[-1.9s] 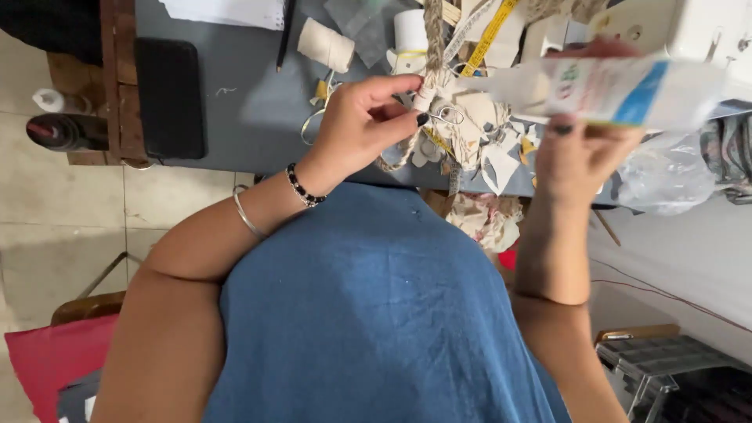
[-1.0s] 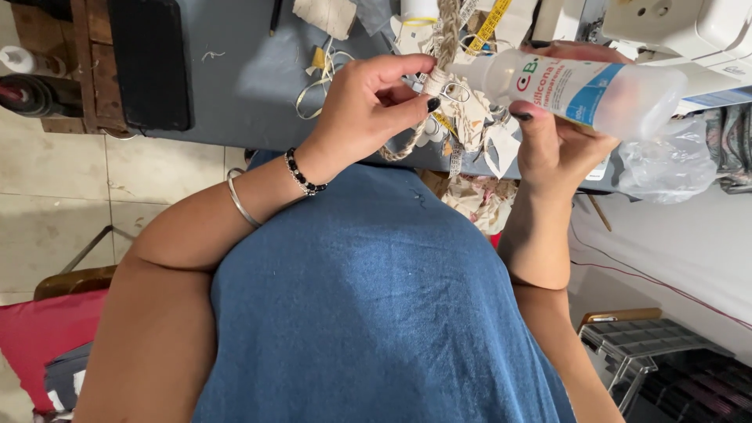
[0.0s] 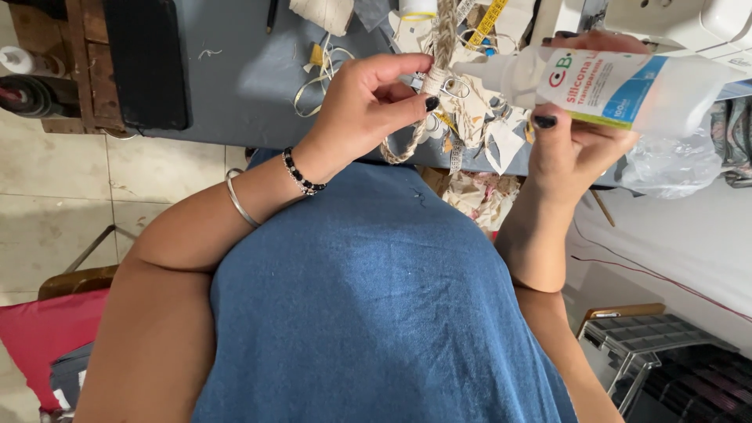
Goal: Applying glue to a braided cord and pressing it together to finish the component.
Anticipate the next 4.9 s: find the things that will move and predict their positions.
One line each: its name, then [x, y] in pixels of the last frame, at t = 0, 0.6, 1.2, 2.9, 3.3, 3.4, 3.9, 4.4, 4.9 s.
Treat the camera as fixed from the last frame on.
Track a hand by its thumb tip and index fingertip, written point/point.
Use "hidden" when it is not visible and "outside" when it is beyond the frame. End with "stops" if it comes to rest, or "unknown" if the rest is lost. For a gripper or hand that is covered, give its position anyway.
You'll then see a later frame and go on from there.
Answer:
clear silicone glue bottle: [604, 88] [565, 85] [580, 89] [667, 141] [668, 190] [638, 229] [577, 115] [581, 109] [593, 122]
braided cord with wrapped loop: [435, 80] [436, 80] [434, 80] [419, 90] [424, 83] [429, 101] stops
left hand: [430, 102]/[435, 65] [430, 103]/[439, 70] [428, 103]/[432, 68] [416, 115]/[415, 74] [419, 119]/[419, 76] [426, 124]/[428, 83] [429, 126]/[432, 89] stops
right hand: [542, 103]/[595, 41] [519, 107]/[588, 51] [526, 108]/[564, 75] [540, 149]/[569, 118] [637, 201]/[638, 179] [581, 196]/[595, 183] [549, 130]/[573, 95] [571, 130]/[573, 89] [571, 151]/[594, 87]

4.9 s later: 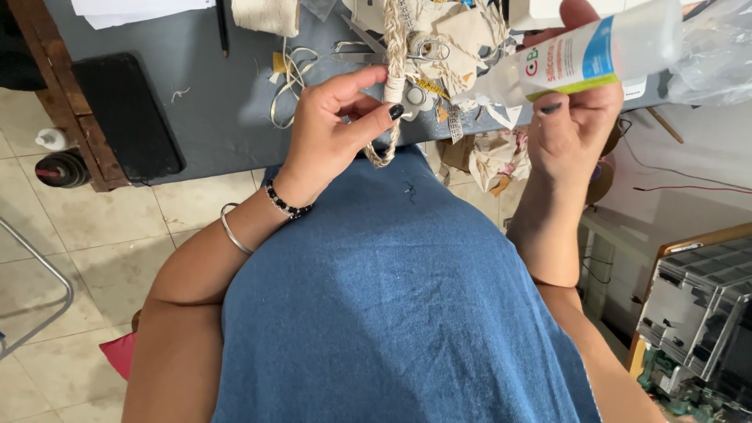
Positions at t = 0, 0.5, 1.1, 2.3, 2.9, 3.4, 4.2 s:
clear silicone glue bottle: [576, 59] [666, 29] outside hidden hidden outside outside
braided cord with wrapped loop: [395, 86] [390, 83] [374, 77] [375, 65] stops
left hand: [394, 113]/[389, 72] [388, 115]/[382, 71] [377, 106]/[368, 61] [376, 100]/[369, 53] [378, 101]/[371, 55] [378, 104]/[372, 58] [376, 104]/[367, 61]
right hand: [552, 102]/[571, 14] [648, 84]/outside outside unknown

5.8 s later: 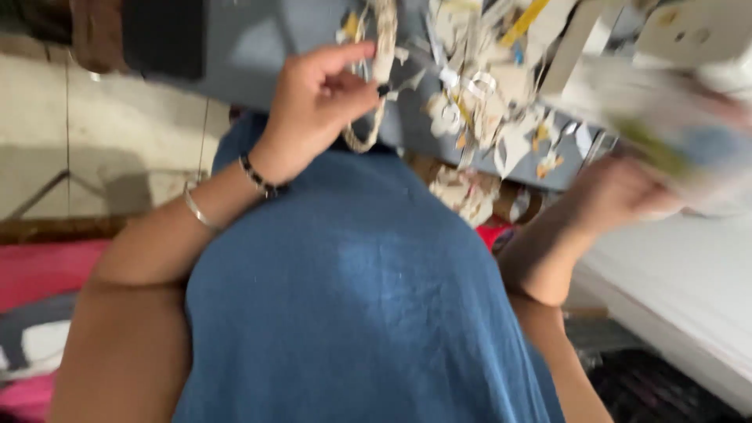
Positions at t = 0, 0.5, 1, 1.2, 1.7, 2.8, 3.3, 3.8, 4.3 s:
clear silicone glue bottle: [664, 123] [650, 243] [488, 63] [574, 81] [518, 100] [484, 77] [437, 79] [536, 129] [494, 114]
braided cord with wrapped loop: [383, 61] [383, 79] [390, 56] [383, 72] [389, 84] [347, 71] [359, 79] [375, 76] [394, 81]
left hand: [382, 101]/[380, 57] [381, 101]/[381, 61] [379, 98]/[385, 59] [376, 101]/[382, 62] [384, 102]/[392, 69] [347, 96]/[346, 55] [354, 99]/[355, 61] [372, 97]/[373, 61] [388, 102]/[393, 67]
right hand: [646, 170]/[672, 145] [639, 173]/[656, 159] [480, 85]/[505, 68] [551, 102]/[592, 66] [483, 111]/[508, 72] [454, 83]/[512, 68] [450, 90]/[500, 74] [533, 136]/[594, 138] [475, 122]/[515, 115]

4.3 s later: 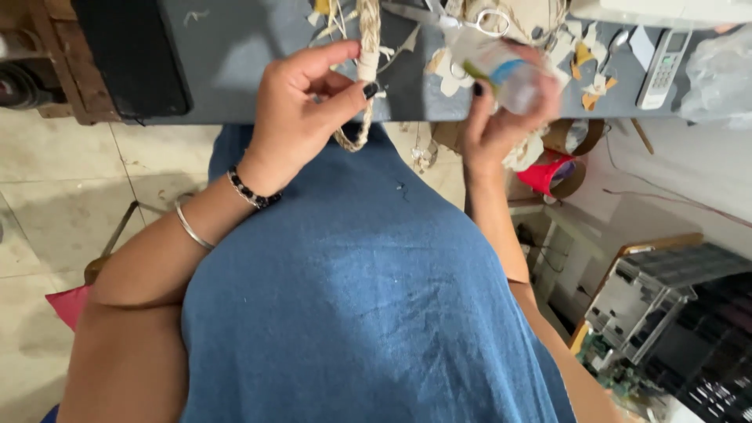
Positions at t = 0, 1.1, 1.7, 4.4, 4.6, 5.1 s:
clear silicone glue bottle: [496, 68] [532, 54] [518, 69] [569, 61] [697, 123] [628, 102]
braided cord with wrapped loop: [369, 61] [368, 56] [374, 55] [372, 67] [366, 59] [352, 70]
left hand: [369, 88]/[364, 45] [369, 80]/[363, 38] [374, 80]/[366, 37] [373, 97]/[374, 56] [366, 96]/[361, 52] [351, 94]/[346, 50]
right hand: [476, 82]/[521, 65] [519, 66]/[589, 51] [490, 74]/[520, 44] [512, 66]/[533, 66] [713, 139]/[703, 66] [624, 81]/[636, 39]

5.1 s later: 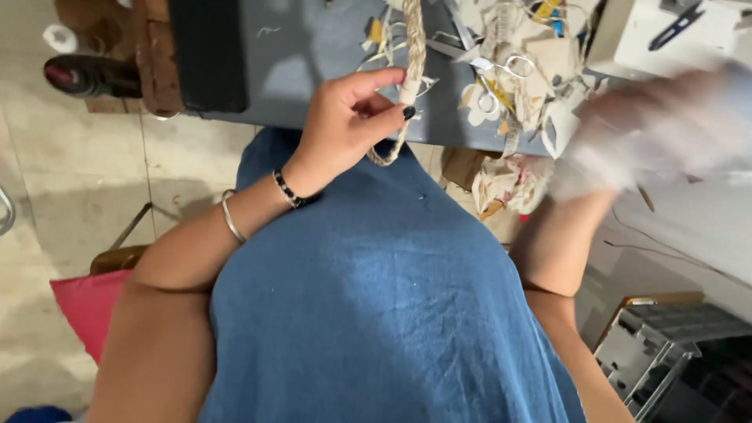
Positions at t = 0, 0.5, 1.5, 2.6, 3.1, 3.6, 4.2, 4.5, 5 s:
clear silicone glue bottle: [652, 141] [489, 50] [536, 41] outside outside outside [593, 77] [557, 91] [567, 95]
braided cord with wrapped loop: [410, 88] [392, 64] [419, 68] stops
left hand: [406, 108]/[408, 71] [390, 92]/[389, 52] [416, 88]/[417, 53] [418, 95]/[419, 57] stops
right hand: [649, 123]/[662, 87] [499, 60]/[520, 23] [503, 62]/[533, 18] outside outside outside [563, 87]/[649, 32] [529, 111]/[580, 62] [552, 113]/[592, 78]

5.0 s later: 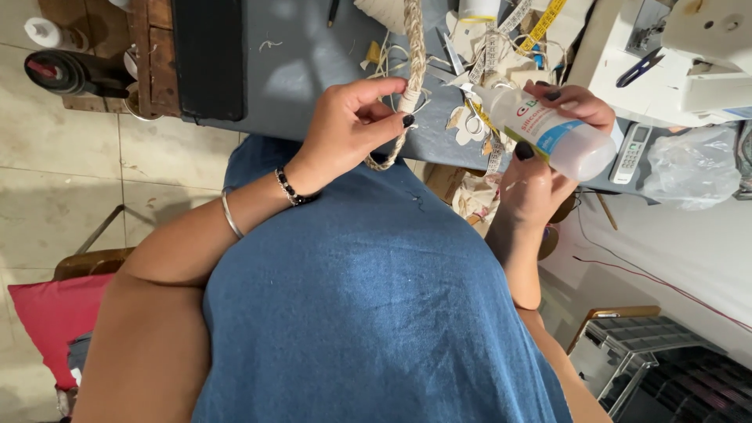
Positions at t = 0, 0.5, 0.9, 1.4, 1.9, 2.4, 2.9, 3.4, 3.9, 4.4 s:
clear silicone glue bottle: [544, 127] [532, 128] [529, 131] [529, 132] [550, 102] [519, 83] [527, 89] [545, 104] [563, 111] [544, 137]
braided cord with wrapped loop: [410, 98] [409, 98] [412, 99] [412, 99] [416, 108] [418, 109] [418, 108] [423, 110] [422, 109] [415, 110]
left hand: [406, 120]/[407, 86] [406, 121]/[407, 85] [408, 120]/[410, 87] [407, 121]/[409, 89] [412, 129]/[415, 95] [412, 129]/[418, 99] [414, 130]/[418, 98] [418, 136]/[423, 101] [417, 138]/[421, 97] [412, 127]/[420, 101]
right hand: [531, 142]/[566, 113] [521, 140]/[557, 104] [516, 141]/[550, 105] [512, 143]/[546, 107] [538, 125]/[567, 74] [487, 101]/[534, 50] [494, 96]/[544, 62] [529, 115]/[560, 67] [563, 131]/[592, 79] [509, 148]/[555, 98]

